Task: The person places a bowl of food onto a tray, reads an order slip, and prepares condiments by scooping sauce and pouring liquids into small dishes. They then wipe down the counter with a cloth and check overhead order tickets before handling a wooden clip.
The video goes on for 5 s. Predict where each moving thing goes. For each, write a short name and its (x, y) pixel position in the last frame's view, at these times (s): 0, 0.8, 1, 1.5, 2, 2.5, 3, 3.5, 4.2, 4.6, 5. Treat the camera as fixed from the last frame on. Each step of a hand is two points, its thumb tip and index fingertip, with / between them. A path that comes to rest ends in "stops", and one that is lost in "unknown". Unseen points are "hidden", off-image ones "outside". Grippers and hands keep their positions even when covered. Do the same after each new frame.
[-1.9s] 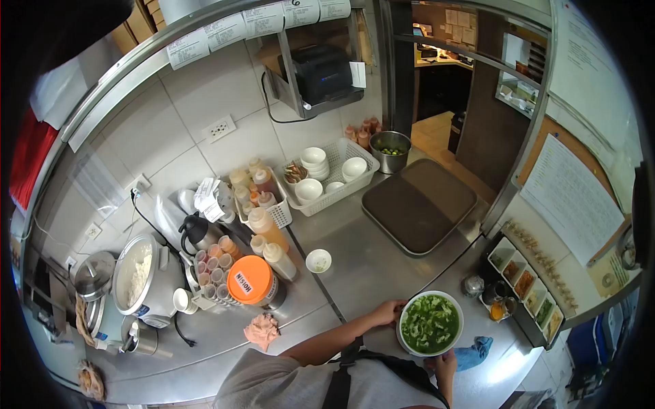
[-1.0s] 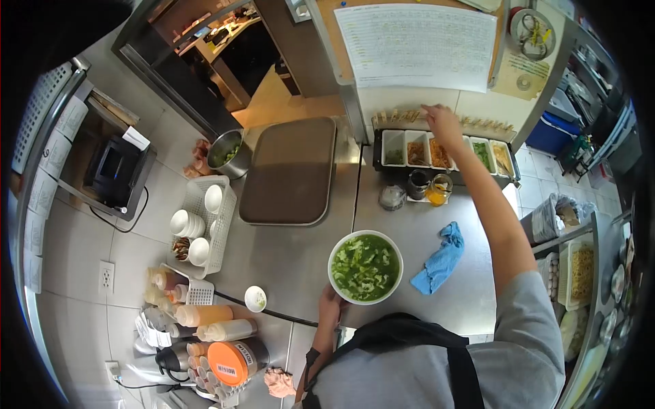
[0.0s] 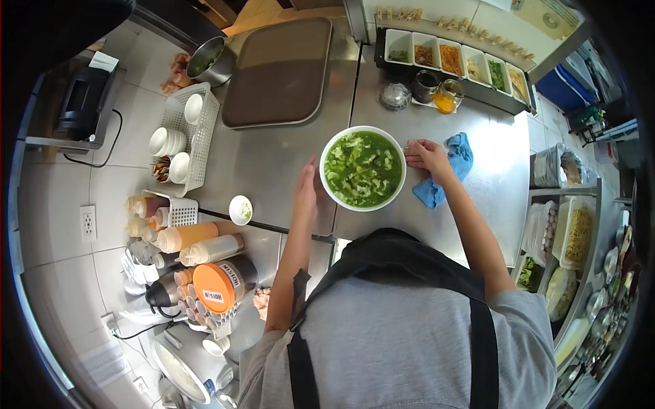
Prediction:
white bowl of green soup on a saucer: (362, 169) (316, 114) (288, 84) (272, 66) stops
wooden clip: (407, 149) (305, 76) (276, 45) (267, 33) (238, 66) stops
left hand: (308, 165)/(315, 158) (270, 120)/(286, 122) (248, 93)/(264, 94) (239, 75)/(250, 77) (320, 158)/(328, 160) (213, 255)/(218, 255) (195, 287)/(191, 289) (191, 305)/(195, 319) (193, 304)/(199, 316) (188, 311)/(201, 319) (208, 303)/(220, 316)
right hand: (413, 142)/(408, 144) (358, 90)/(354, 89) (324, 58)/(319, 61) (298, 47)/(294, 52) (387, 101)/(381, 82) (385, 90)/(391, 66) (337, 100)/(331, 83) (262, 138)/(265, 134) (271, 134)/(278, 130) (88, 117)/(90, 109) unknown

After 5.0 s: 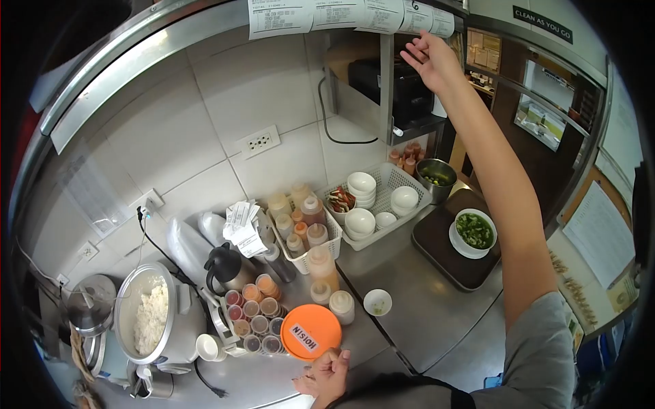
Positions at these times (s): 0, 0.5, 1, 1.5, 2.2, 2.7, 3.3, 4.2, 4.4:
order slip marked 6: (418, 17) (428, 178) (429, 328) (430, 330) (429, 327) (431, 328) (449, 48) (410, 22) (410, 22)
left hand: (343, 352)/(335, 368) (377, 360)/(360, 375) (423, 368)/(429, 345) (420, 365)/(429, 345) (419, 365)/(428, 347) (420, 367)/(429, 347) (411, 370)/(409, 350) (408, 369)/(408, 353) (401, 369)/(404, 356)
right hand: (415, 37)/(417, 32) (442, 196)/(437, 190) (436, 340)/(437, 333) (435, 335)/(436, 333) (426, 335)/(429, 334) (437, 328)/(441, 327) (466, 50)/(473, 42) (437, 313)/(436, 305) (453, 340)/(452, 334)

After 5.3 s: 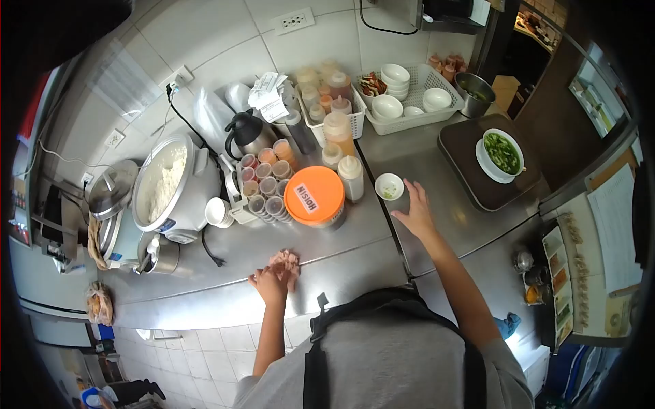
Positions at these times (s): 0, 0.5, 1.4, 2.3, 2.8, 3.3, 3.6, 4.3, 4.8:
hoisin sauce tub: (322, 212) hidden hidden (325, 213) (338, 218) (344, 215) (337, 211) stops
left hand: (288, 272)/(281, 269) (269, 205)/(263, 196) (227, 223)/(224, 225) (328, 228)/(314, 188) (325, 230)/(327, 177) (338, 224)/(314, 173) (348, 215)/(307, 178) (340, 213)/(309, 167) (336, 215)/(305, 167)
right hand: (396, 212)/(407, 180) (380, 143)/(383, 125) (355, 197)/(360, 171) (337, 183)/(339, 163) (340, 233)/(336, 190) (335, 233)/(338, 195) (324, 224)/(341, 194) stops

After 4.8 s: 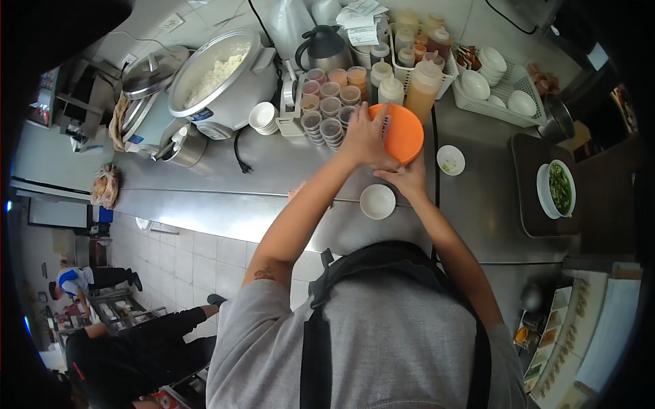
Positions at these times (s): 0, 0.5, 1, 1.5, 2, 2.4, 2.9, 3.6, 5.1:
orange lid labeled HOISIN: (393, 134) (343, 110) (274, 180) stops
hoisin sauce tub: (394, 155) (391, 141) stops
small white sauce dish: (378, 201) (378, 201) (378, 201) (378, 201) (378, 201) (379, 203) (341, 180) (380, 127) (384, 132)
long metal spoon: hidden (385, 117) (377, 124) (362, 125) (388, 133) (400, 130) (405, 132) (407, 94) (415, 111)
left hand: (396, 164)/(383, 101) (355, 135)/(327, 98) (242, 183)/(261, 178) (328, 198)/(324, 187) (376, 223)/(359, 174) (381, 219)/(366, 178) (349, 201)/(312, 153) (383, 150)/(343, 78) (388, 155)/(330, 87)
right hand: (376, 171)/(404, 141) (392, 179)/(427, 139) (385, 123)/(394, 129) (375, 127)/(385, 129) (415, 127)/(420, 135) (440, 128)/(442, 135) (447, 129)/(446, 136) (457, 78)/(461, 88) (464, 106)/(462, 115)

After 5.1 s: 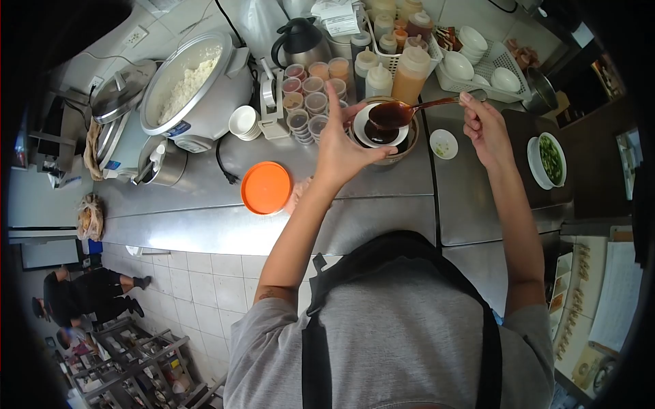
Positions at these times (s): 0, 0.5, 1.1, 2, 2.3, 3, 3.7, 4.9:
small white sauce dish: (381, 125) (323, 148) (327, 153) (378, 119) (379, 122) (374, 126) (390, 196) (396, 192)
long metal spoon: (425, 104) (402, 110) (420, 111) (429, 82) (412, 108) (429, 91) (391, 116) (396, 117)
left hand: (392, 150)/(322, 83) (340, 171)/(260, 125) (343, 176)/(265, 126) (389, 144)/(328, 73) (389, 148)/(326, 74) (386, 151)/(323, 84) (397, 218)/(389, 172) (238, 188)/(232, 190)
right hand: (464, 93)/(461, 102) (416, 99)/(424, 107) (453, 106)/(451, 113) (455, 66)/(460, 73) (433, 106)/(444, 97) (473, 83)/(470, 91) (406, 117)/(414, 98) (397, 206)/(396, 192)

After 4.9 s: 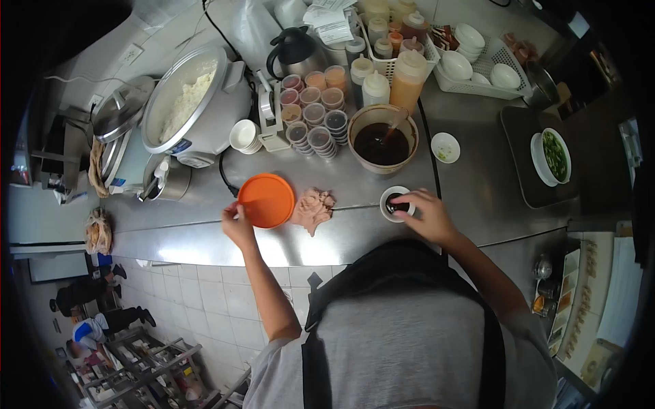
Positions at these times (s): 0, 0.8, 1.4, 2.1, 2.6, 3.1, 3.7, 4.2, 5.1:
orange lid labeled HOISIN: (266, 200) (395, 127) (383, 131) (379, 139) stops
small white sauce dish: (397, 203) (438, 184) (446, 105) stops
squeeze bottle of pale liquid: (376, 89) (376, 89) (376, 89) (393, 74) (499, 116) (498, 122) (405, 75) (382, 89) (384, 90)
squeeze bottle of dark liquid: (361, 78) (361, 78) (361, 78) (361, 78) (361, 78) (361, 78) (363, 78) (357, 71) (484, 114)
left hand: (242, 202)/(237, 204) (426, 154)/(424, 120) (422, 153)/(413, 110) (413, 161)/(407, 117) (361, 186)/(345, 167) (306, 210)/(295, 198) (372, 75)/(355, 47) (368, 67)/(349, 45) (356, 155)/(340, 149)
right hand: (399, 216)/(398, 202) (432, 200)/(445, 165) (437, 116)/(442, 95) (387, 91)/(402, 62) (479, 105)/(486, 90) (477, 126)/(470, 101) (396, 93)/(409, 60) (374, 101)/(389, 64) (486, 132)/(489, 101)

